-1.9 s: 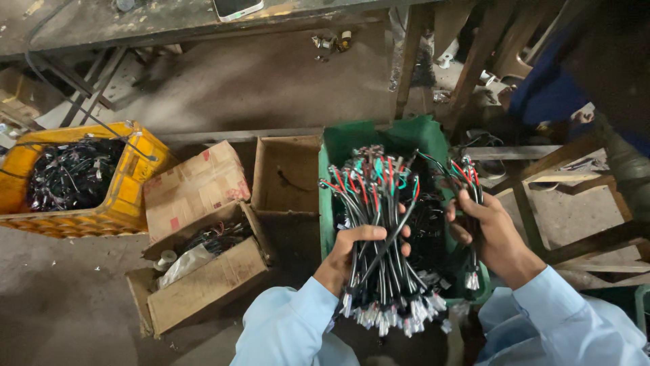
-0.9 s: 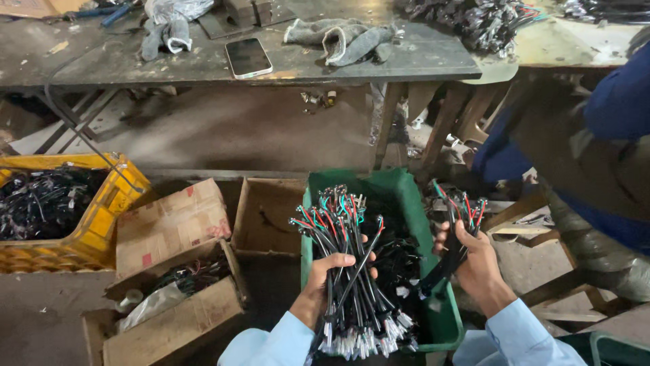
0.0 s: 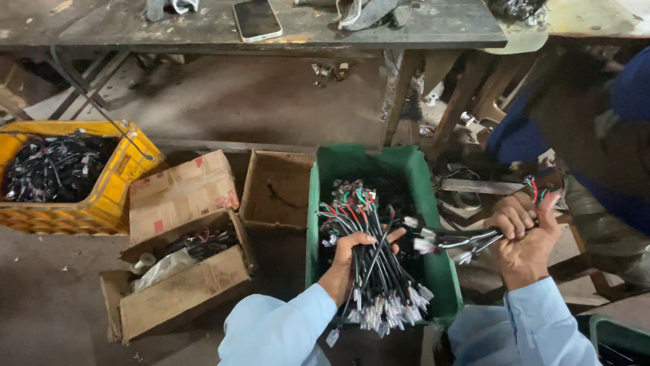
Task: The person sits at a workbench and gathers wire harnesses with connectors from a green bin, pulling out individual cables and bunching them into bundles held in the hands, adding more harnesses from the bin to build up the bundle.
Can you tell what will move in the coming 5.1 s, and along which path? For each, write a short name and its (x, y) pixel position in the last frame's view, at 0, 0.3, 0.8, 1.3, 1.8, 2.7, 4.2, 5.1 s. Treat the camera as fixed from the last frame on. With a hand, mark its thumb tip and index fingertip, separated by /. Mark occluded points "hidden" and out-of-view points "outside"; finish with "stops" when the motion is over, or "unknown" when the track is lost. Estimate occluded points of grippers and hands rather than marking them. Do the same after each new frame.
bundle of black wire harnesses: (373, 259) (380, 260) (380, 258) (372, 244) (370, 250) (360, 253) (355, 251) (381, 255)
bundle of black wire harnesses: (493, 229) (463, 237) (522, 206) (421, 241) (439, 233) (430, 240) (439, 228) (440, 231)
left hand: (368, 238)/(385, 227) (381, 241)/(402, 235) (383, 242)/(406, 231) (394, 241)/(388, 229) (381, 238)/(386, 235) (373, 242)/(381, 226) (364, 233)/(367, 228) (401, 253)/(399, 244)
right hand: (561, 191)/(534, 218) (496, 199)/(478, 220) (507, 187)/(505, 214) (407, 239)/(404, 244) (436, 214)/(431, 227) (428, 220)/(421, 226) (419, 221)/(416, 227) (416, 225)/(418, 228)

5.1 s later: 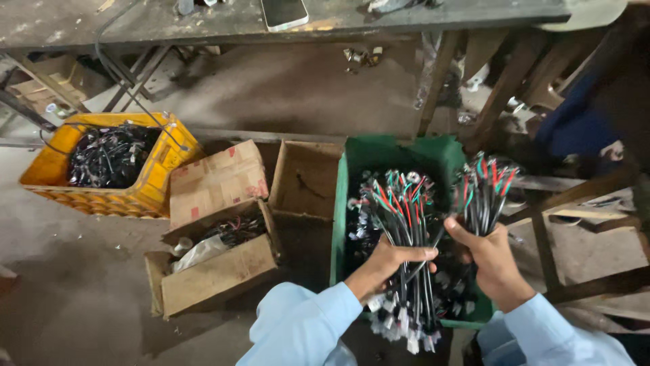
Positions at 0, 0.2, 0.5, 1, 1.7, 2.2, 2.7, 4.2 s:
bundle of black wire harnesses: (408, 254) (405, 249) (412, 249) (398, 246) (403, 243) (403, 238) (418, 250) (413, 258)
bundle of black wire harnesses: (475, 232) (458, 241) (477, 237) (466, 243) (486, 236) (491, 236) (471, 240) (467, 255)
left hand: (430, 253)/(429, 243) (437, 250)/(434, 233) (420, 236)/(427, 232) (416, 233)/(411, 221) (419, 237)/(416, 222) (416, 228)/(419, 218) (440, 245)/(442, 237) (436, 264)/(436, 236)
right hand: (448, 224)/(450, 228) (434, 231)/(434, 239) (449, 224)/(452, 229) (439, 236)/(438, 229) (466, 230)/(463, 229) (476, 221)/(477, 226) (452, 232)/(451, 230) (441, 245)/(442, 240)

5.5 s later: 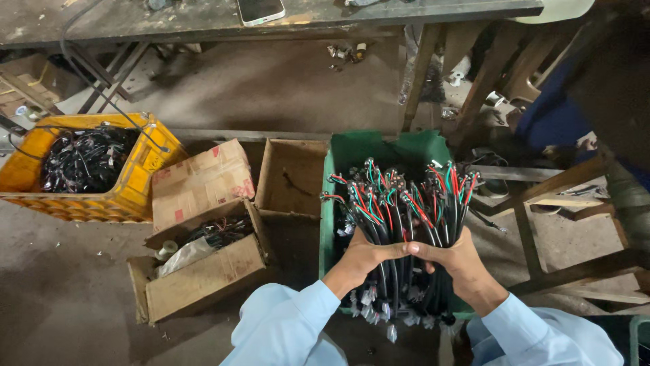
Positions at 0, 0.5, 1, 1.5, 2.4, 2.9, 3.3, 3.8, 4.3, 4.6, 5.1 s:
bundle of black wire harnesses: (442, 244) (433, 249) (441, 245) (434, 250) (428, 250) (439, 244) (472, 226) (435, 242) (458, 234) (431, 246) (456, 230)
left hand: (410, 248)/(404, 218) (398, 236)/(392, 221) (394, 233)/(387, 223) (411, 245)/(405, 232) (417, 251)/(412, 236) (418, 260)/(413, 237) (386, 240)/(395, 233) (393, 250)/(398, 237) (401, 248)/(404, 233) (401, 244)/(395, 226) (416, 253)/(412, 235)
right hand: (411, 247)/(416, 230) (402, 256)/(404, 235) (421, 228)/(418, 227) (412, 240)/(412, 243) (409, 234)/(412, 234) (415, 246)/(417, 237) (459, 209)/(460, 208) (407, 248)/(406, 240) (430, 224)/(433, 219) (408, 247)/(409, 245) (428, 225)/(433, 220)

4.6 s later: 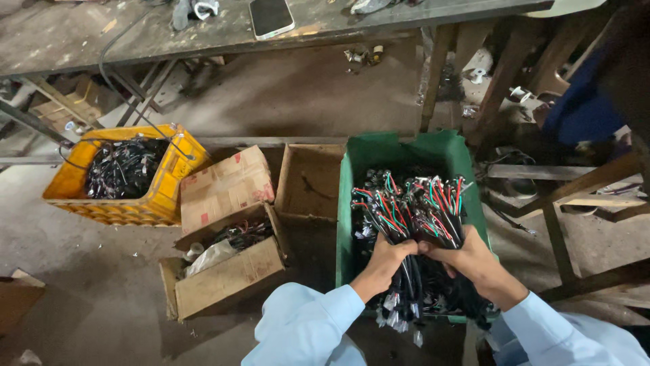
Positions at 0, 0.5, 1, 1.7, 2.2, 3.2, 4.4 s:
bundle of black wire harnesses: (399, 254) (413, 254) (428, 252) (412, 250) (412, 253) (404, 246) (404, 245)
bundle of black wire harnesses: (449, 249) (474, 232) (499, 227) (476, 239) (485, 240) (474, 240) (482, 236)
left hand: (418, 246)/(412, 228) (433, 256)/(430, 237) (461, 262)/(454, 251) (443, 249)/(437, 242) (426, 260)/(435, 243) (427, 247)/(426, 231) (432, 249)/(426, 234)
right hand: (424, 249)/(427, 248) (445, 227)/(450, 222) (476, 216)/(486, 207) (450, 226)/(452, 220) (458, 227)/(461, 220) (454, 224)/(459, 214) (447, 239)/(460, 227)

